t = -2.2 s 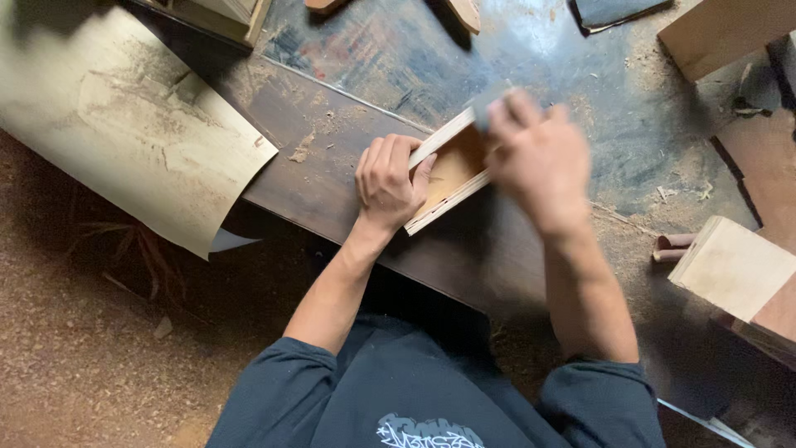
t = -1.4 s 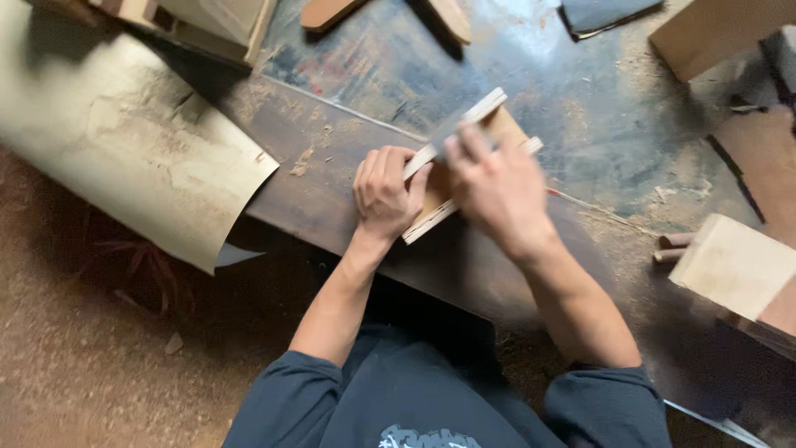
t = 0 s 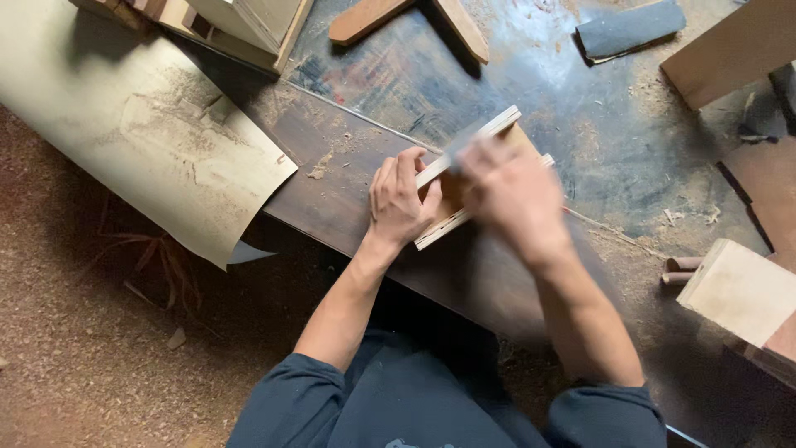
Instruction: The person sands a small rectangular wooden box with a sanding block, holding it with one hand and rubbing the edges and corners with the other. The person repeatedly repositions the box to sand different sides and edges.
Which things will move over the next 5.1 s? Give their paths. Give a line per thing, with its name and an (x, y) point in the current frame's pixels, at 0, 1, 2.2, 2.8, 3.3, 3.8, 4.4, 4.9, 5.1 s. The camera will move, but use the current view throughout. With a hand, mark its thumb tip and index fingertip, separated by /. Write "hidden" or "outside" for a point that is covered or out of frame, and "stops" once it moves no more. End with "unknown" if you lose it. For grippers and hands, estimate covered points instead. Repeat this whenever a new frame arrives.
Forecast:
small open-ended plywood box: (479, 177) (488, 165) (488, 166) (493, 164) stops
gray sanding block: (468, 151) (480, 145) (481, 144) (417, 197) (440, 180) (413, 208) (411, 206) (412, 194) (411, 202)
left hand: (434, 179)/(421, 150) (426, 186)/(402, 160) (429, 187)/(401, 158) (428, 192)/(401, 160) (431, 191)/(400, 159) (427, 193)/(398, 159) (426, 191)/(395, 157) (423, 187)/(390, 159) (405, 185)/(394, 158)
right hand: (478, 189)/(463, 157) (481, 166)/(480, 155) (485, 178)/(479, 142) (435, 237)/(421, 196) (450, 213)/(447, 171) (433, 248)/(419, 197) (427, 245)/(416, 199) (428, 235)/(420, 184) (437, 234)/(421, 189)

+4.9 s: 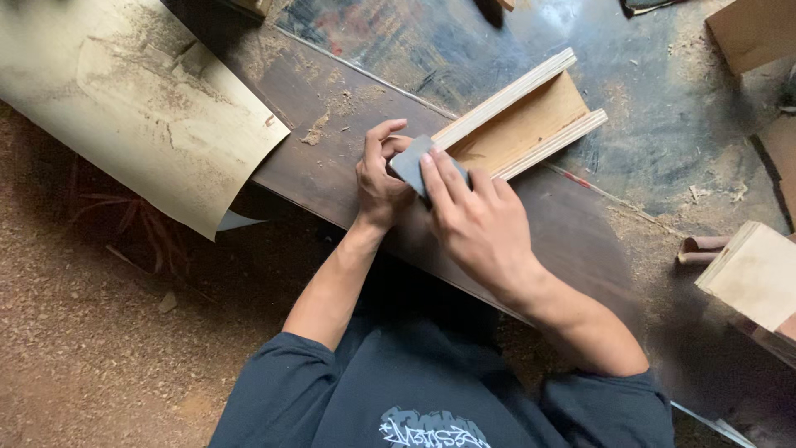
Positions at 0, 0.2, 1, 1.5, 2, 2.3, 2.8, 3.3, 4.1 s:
gray sanding block: (420, 168) (419, 176) (474, 125) (438, 154) (480, 113) (468, 128) (517, 89) (498, 100) (554, 76)
left hand: (431, 159)/(396, 125) (412, 156)/(401, 124) (432, 158)/(398, 121) (437, 159)/(399, 120) (433, 158)/(400, 123) (432, 155)/(400, 122) (431, 157)/(405, 125) (432, 152)/(416, 133) (430, 157)/(410, 128)
right hand: (436, 214)/(431, 157) (445, 213)/(431, 162) (484, 171)/(490, 119) (459, 196)/(462, 147) (502, 149)/(504, 103) (490, 153)/(497, 118) (528, 117)/(534, 87) (522, 135)/(523, 99) (554, 122)/(567, 74)

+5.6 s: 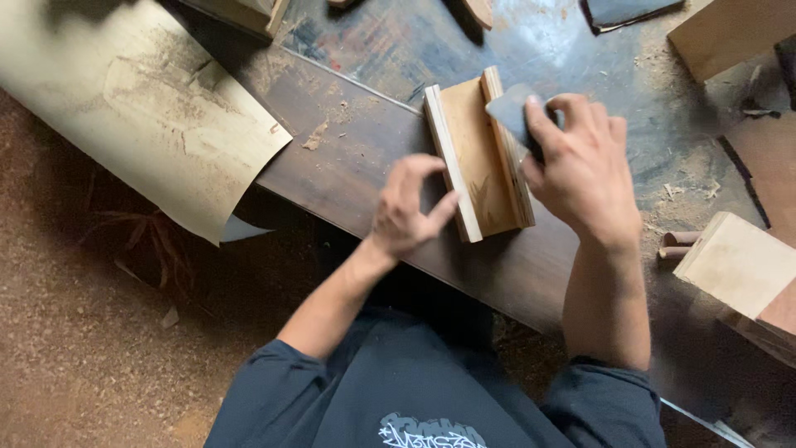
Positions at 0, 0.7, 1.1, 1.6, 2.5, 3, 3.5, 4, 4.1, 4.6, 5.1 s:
small open-ended plywood box: (479, 157) (499, 192) (503, 197) (501, 188) (513, 179) (512, 181) (508, 184) (509, 181) (508, 182) (507, 184) (479, 141)
gray sanding block: (519, 116) (490, 142) (486, 157) (503, 140) (433, 182) (451, 176) (487, 166) (441, 176) (452, 179) (486, 158) (477, 133)
left hand: (458, 194)/(438, 163) (457, 196)/(427, 146) (452, 157)/(457, 116) (449, 151)/(430, 126) (435, 183)/(421, 148) (433, 186)/(418, 152) (438, 187)/(420, 153) (432, 184)/(420, 151) (432, 183)/(418, 151) (434, 186)/(419, 158) (418, 171)/(396, 159)
right hand: (526, 157)/(530, 101) (509, 177)/(490, 136) (502, 197)/(483, 148) (523, 174)/(505, 128) (471, 204)/(437, 178) (464, 212)/(454, 171) (500, 203)/(481, 168) (471, 205)/(450, 174) (468, 210)/(453, 173) (483, 199)/(478, 156) (484, 177)/(477, 131)

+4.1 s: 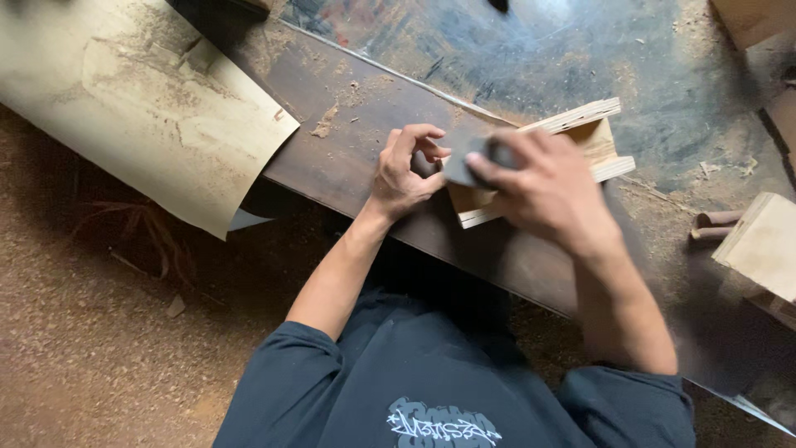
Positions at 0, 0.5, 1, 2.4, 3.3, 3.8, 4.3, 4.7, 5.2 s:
small open-ended plywood box: (536, 163) (536, 166) (506, 119) (498, 97) (499, 91) stops
gray sanding block: (475, 162) (513, 138) (506, 111) (469, 107) (431, 152) (475, 89) (438, 141) (433, 146) (468, 98)
left hand: (452, 166)/(438, 131) (455, 169)/(440, 139) (438, 153)/(415, 141) (436, 145)/(406, 117) (428, 142)/(401, 112) (435, 144)/(401, 115) stops
right hand: (492, 195)/(477, 155) (508, 183)/(504, 135) (512, 159)/(506, 109) (485, 146)/(465, 111) (475, 182)/(449, 154) (476, 127)/(473, 98) (468, 172)/(452, 142) (452, 171)/(449, 148) (488, 140)/(467, 112)

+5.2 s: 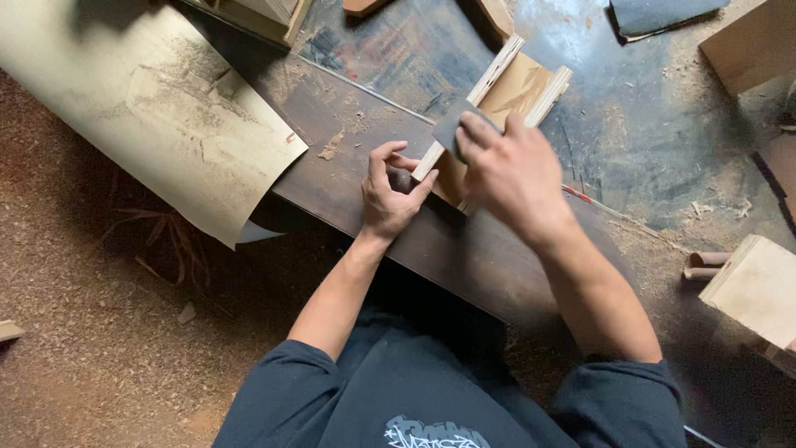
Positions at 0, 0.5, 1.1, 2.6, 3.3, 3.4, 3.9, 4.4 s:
gray sanding block: (461, 131) (428, 173) (448, 151) (442, 157) (454, 132) (458, 136) (431, 177) (463, 130)
right hand: (480, 170)/(461, 143) (461, 207)/(438, 180) (458, 188)/(454, 164) (459, 189)/(450, 162) (465, 179)/(452, 149) (466, 181)/(457, 155) (465, 204)/(440, 183) (474, 169)/(463, 143)

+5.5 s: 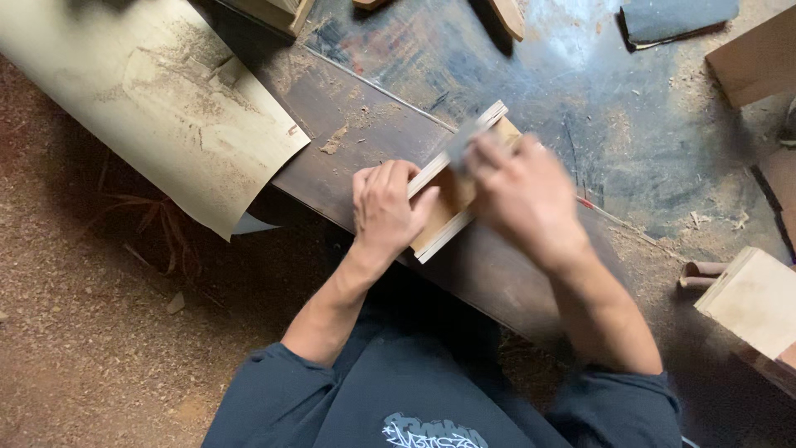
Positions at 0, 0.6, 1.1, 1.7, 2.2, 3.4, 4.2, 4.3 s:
gray sanding block: (469, 146) (489, 116) (447, 158) (488, 122) (448, 164) (480, 127) (513, 106) (489, 114)
right hand: (477, 189)/(463, 163) (488, 151)/(483, 133) (482, 186)/(459, 163) (482, 153)/(492, 130) (471, 193)/(464, 165) (480, 165)/(479, 136) (523, 133)/(518, 103) (513, 142)/(507, 110)

